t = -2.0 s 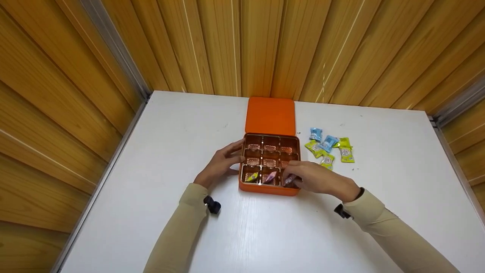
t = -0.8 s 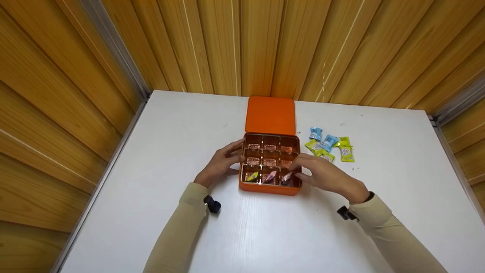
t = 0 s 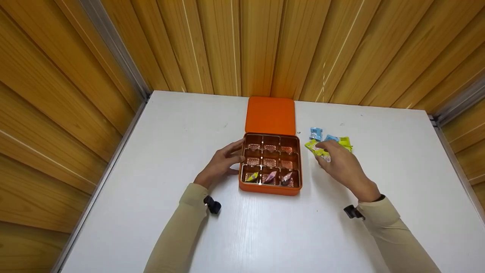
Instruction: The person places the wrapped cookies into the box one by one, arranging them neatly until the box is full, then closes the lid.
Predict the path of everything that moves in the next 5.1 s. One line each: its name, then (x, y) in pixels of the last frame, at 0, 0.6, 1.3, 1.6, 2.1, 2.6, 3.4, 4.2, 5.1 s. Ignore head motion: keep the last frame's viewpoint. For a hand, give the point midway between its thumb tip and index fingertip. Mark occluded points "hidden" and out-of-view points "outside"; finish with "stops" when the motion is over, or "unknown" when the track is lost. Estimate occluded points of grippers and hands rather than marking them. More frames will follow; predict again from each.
right hand: (321, 155) (328, 156) (331, 156) (329, 157) (327, 161) (329, 165) (334, 168) (336, 166) (335, 161)

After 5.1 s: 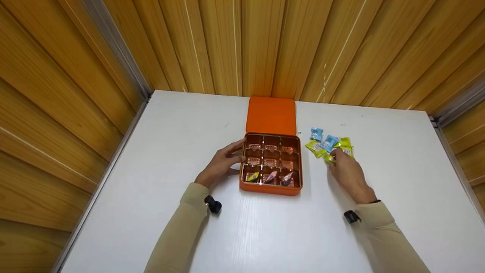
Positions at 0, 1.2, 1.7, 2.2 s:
yellow-green wrapped cookie: (330, 158) (321, 152) (312, 147) (302, 146)
right hand: (336, 162) (324, 155) (316, 149) (304, 149)

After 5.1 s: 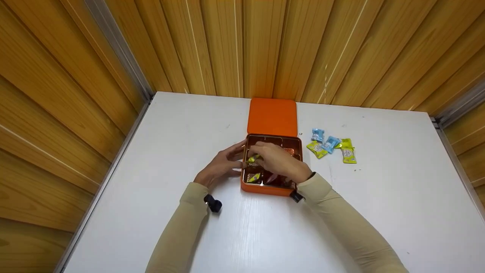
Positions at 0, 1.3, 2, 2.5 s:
right hand: (255, 162) (262, 159) (287, 148) (301, 145)

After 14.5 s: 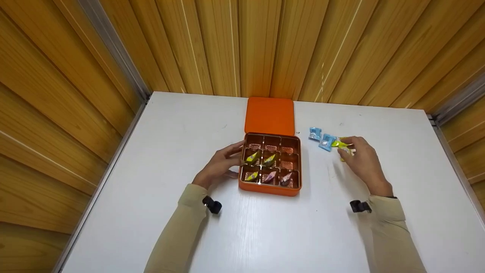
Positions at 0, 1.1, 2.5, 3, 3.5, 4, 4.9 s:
yellow-green wrapped cookie: (346, 154) (342, 152) (345, 152) (344, 151) (342, 150) (337, 148) (320, 147)
right hand: (345, 148) (346, 155) (351, 155) (348, 154) (346, 153) (339, 150) (322, 150)

